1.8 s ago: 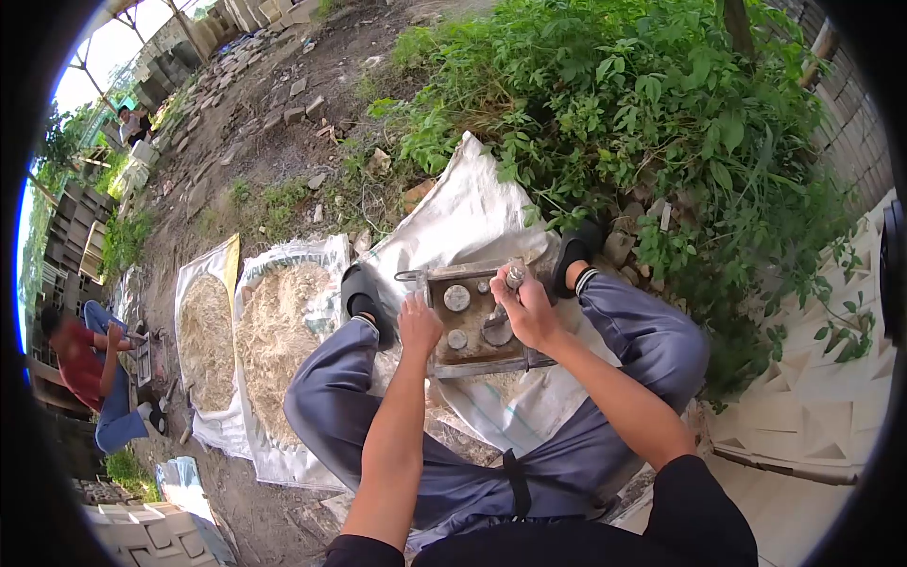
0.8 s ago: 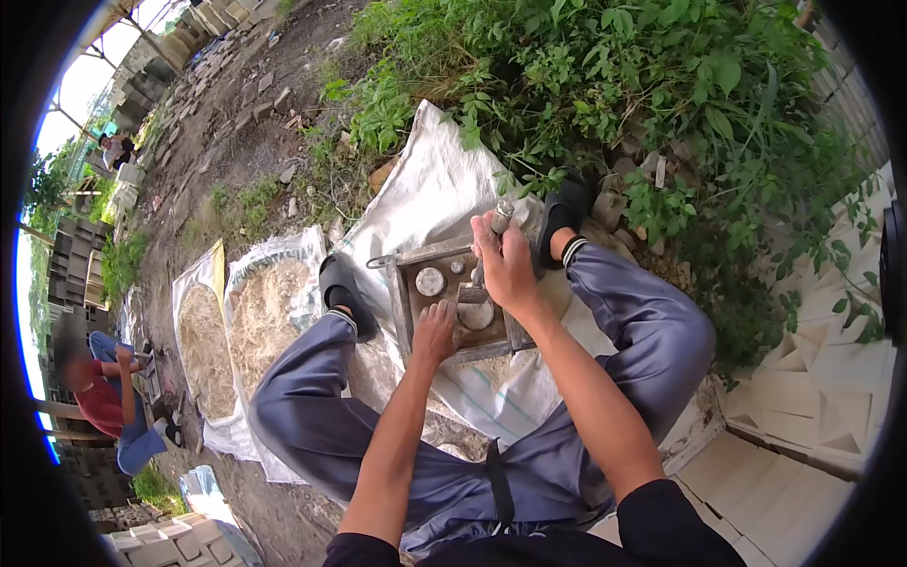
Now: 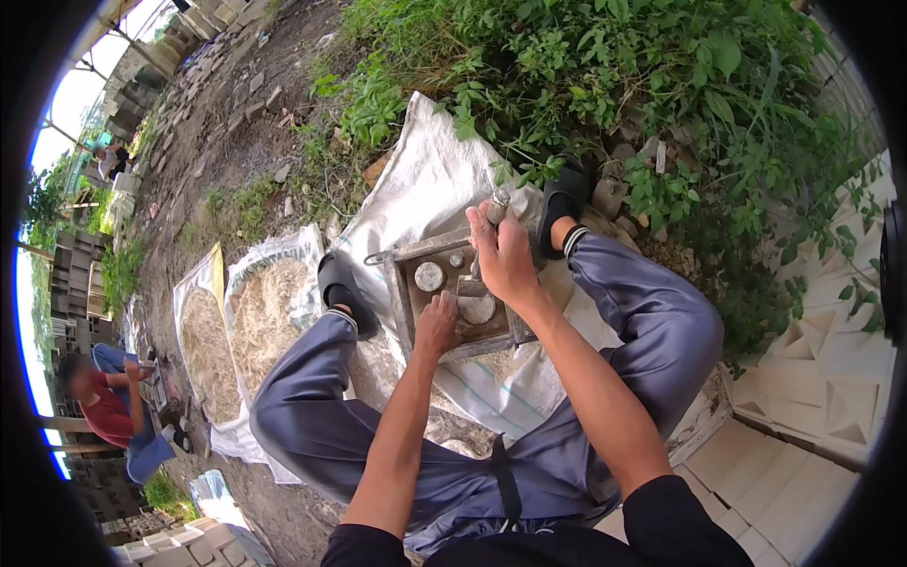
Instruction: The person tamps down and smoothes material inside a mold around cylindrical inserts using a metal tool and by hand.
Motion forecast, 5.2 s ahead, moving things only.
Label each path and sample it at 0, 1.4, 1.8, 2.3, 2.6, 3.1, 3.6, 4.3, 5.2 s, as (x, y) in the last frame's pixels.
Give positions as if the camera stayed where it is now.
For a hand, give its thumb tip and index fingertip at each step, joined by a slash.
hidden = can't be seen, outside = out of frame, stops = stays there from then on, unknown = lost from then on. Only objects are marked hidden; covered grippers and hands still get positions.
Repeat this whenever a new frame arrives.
left hand: (456, 333)/(453, 301) (439, 341)/(453, 334) (436, 347)/(441, 343) (486, 336)/(461, 320) (499, 344)/(486, 334) (489, 341)/(485, 331) (442, 331)/(419, 320) (463, 337)/(457, 310) (512, 346)/(501, 335)
right hand: (470, 212)/(477, 219) (461, 216)/(476, 216) (462, 216)/(477, 216) (462, 216)/(477, 217) (457, 217)/(470, 215) (457, 217)/(470, 213) (451, 221)/(465, 218) stops

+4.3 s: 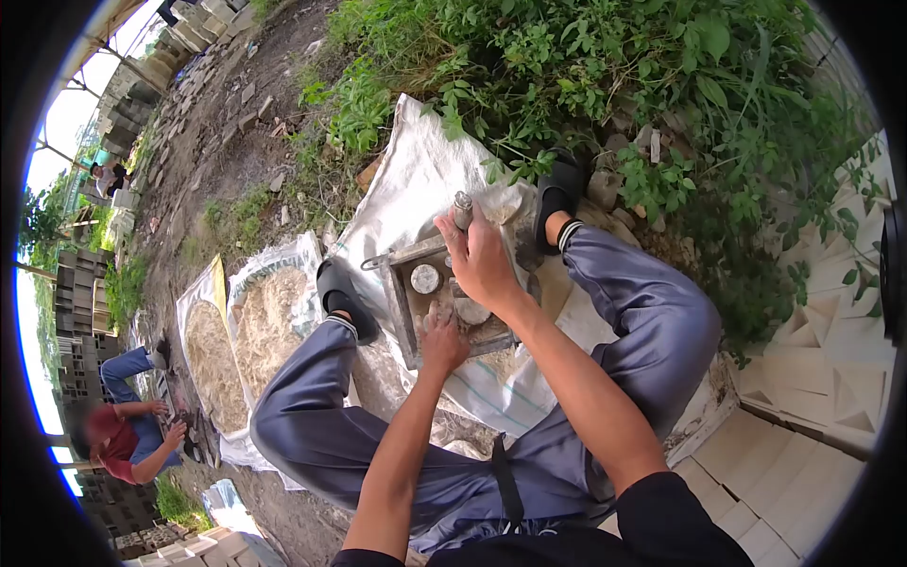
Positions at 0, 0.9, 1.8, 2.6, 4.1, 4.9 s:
metal tamping tool: (461, 238) (457, 241) (481, 300) (473, 328) (475, 329) (468, 350)
left hand: (461, 338)/(455, 311) (510, 345)/(499, 334) (481, 362)/(464, 344) (477, 359)/(462, 351) (476, 353)/(468, 345) (457, 361)/(448, 354)
right hand: (440, 221)/(455, 220) (435, 223)/(450, 219) (454, 260)/(472, 300) (453, 307)/(468, 331) (465, 293)/(482, 331) (454, 318)/(473, 350)

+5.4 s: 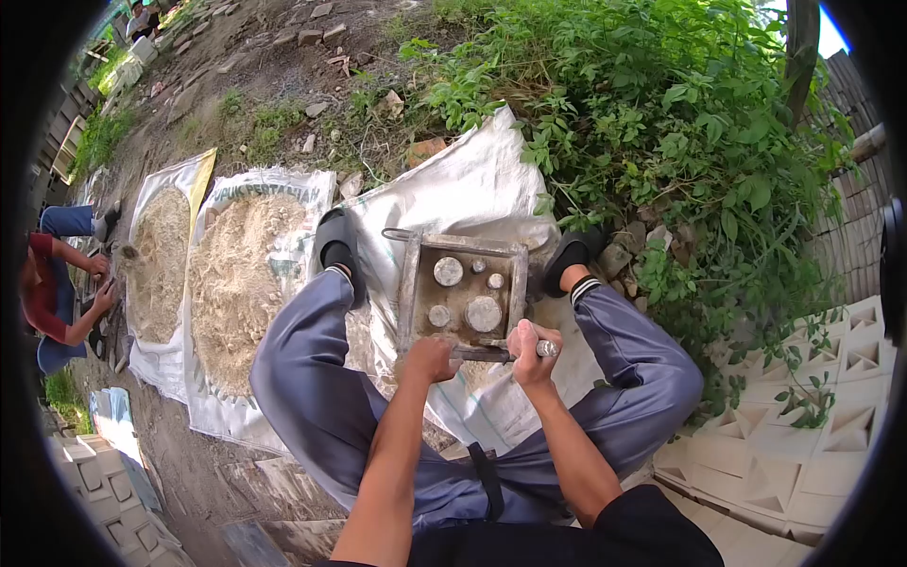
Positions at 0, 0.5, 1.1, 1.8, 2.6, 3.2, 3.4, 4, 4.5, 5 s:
metal tamping tool: (520, 350) (526, 328) (545, 349) (515, 355) (511, 318) (579, 263) (563, 247) (502, 292) (518, 277) (527, 276)
left hand: (461, 363)/(452, 348) (455, 359)/(447, 346) (438, 342)/(433, 323) (415, 343)/(399, 317) (423, 349)/(404, 315) (509, 323)/(505, 308) (519, 308)/(515, 296) (519, 297)/(509, 285) (513, 294)/(507, 284) (526, 295)/(520, 282)
right hand: (524, 322)/(521, 351) (518, 305)/(518, 327) (544, 327)/(527, 343) (514, 323)/(507, 344) (514, 258)/(509, 286) (600, 231)/(594, 221) (569, 216)/(565, 215) (586, 291)/(577, 297) (536, 269)/(542, 254) (546, 271)/(537, 248)

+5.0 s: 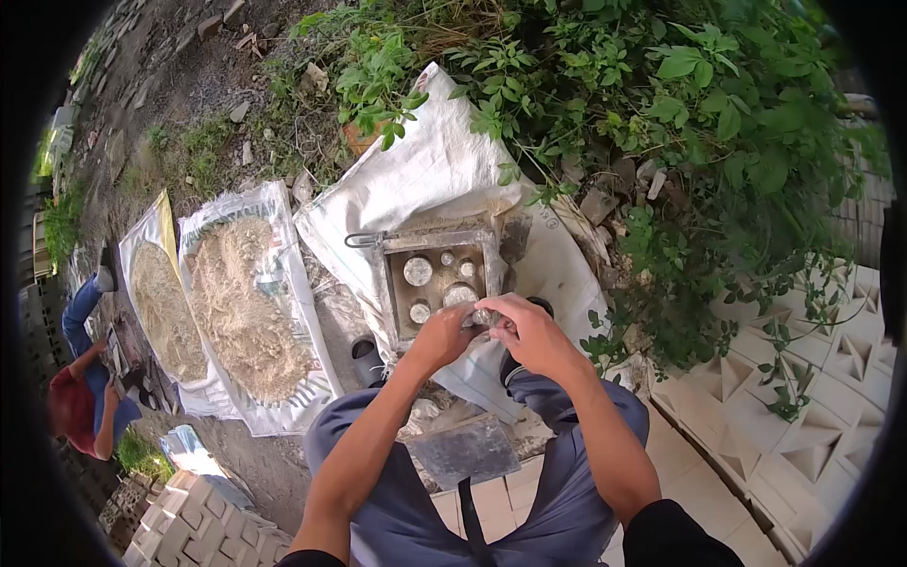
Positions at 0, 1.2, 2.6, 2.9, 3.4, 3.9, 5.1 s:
metal tamping tool: (482, 319) (476, 319) (444, 409) (434, 394) (417, 394) (403, 393) (443, 396)
left hand: (486, 328)/(481, 308) (474, 328)/(470, 317) (401, 360)/(372, 310) (403, 351)/(373, 300) (390, 333)/(378, 297) (394, 343)/(377, 301) (394, 342)/(379, 297)
right hand: (495, 329)/(485, 304) (485, 341)/(487, 308) (441, 401)/(438, 398) (433, 386)/(428, 388) (418, 381)/(415, 386) (403, 380)/(401, 382) (447, 389)/(444, 385)

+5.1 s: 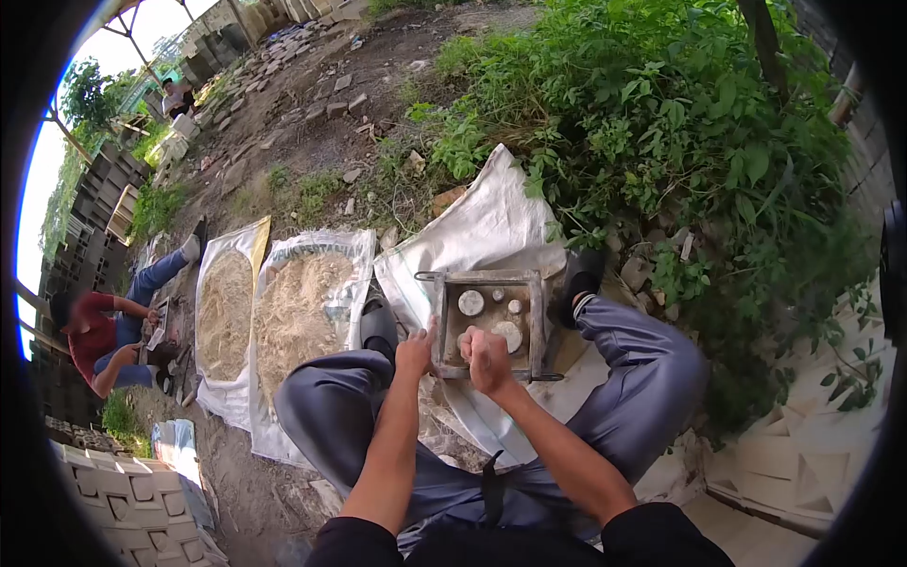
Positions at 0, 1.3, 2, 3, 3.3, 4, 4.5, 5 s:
metal tamping tool: (469, 352) (504, 331) (505, 340) (458, 355) (458, 356) (456, 347) (444, 341) (446, 336)
left hand: (435, 370)/(432, 319) (438, 335)/(437, 314) (442, 351)/(436, 311) (435, 362)/(433, 313) stops
right hand: (475, 328)/(472, 352) (500, 321)/(504, 324) (495, 337)/(503, 335) (447, 355)/(455, 350) (448, 357)/(456, 350) (438, 345)/(444, 341) (434, 343)/(441, 335) (436, 337)/(440, 336)

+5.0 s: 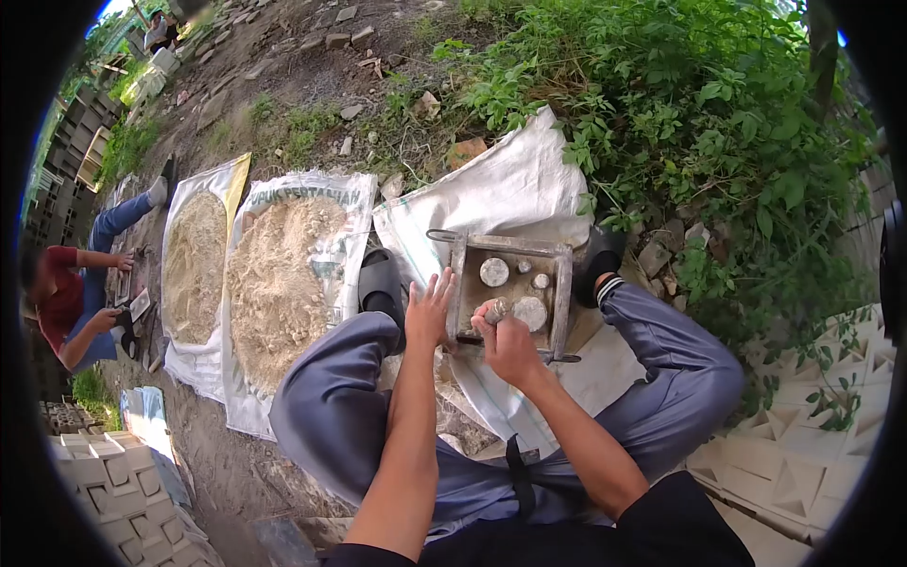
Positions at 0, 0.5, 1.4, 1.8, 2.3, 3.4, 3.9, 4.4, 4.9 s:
metal tamping tool: (490, 319) (509, 344) (563, 337) (558, 341) (535, 332) (499, 336) (498, 329) (505, 330) (508, 342)
right hand: (478, 320)/(482, 319) (500, 345)/(507, 339) (557, 339)/(565, 333) (550, 341)/(560, 333) (526, 334)/(534, 329) (490, 334)/(495, 329) (491, 326)/(495, 323) (495, 329)/(500, 326) (500, 340)/(505, 336)

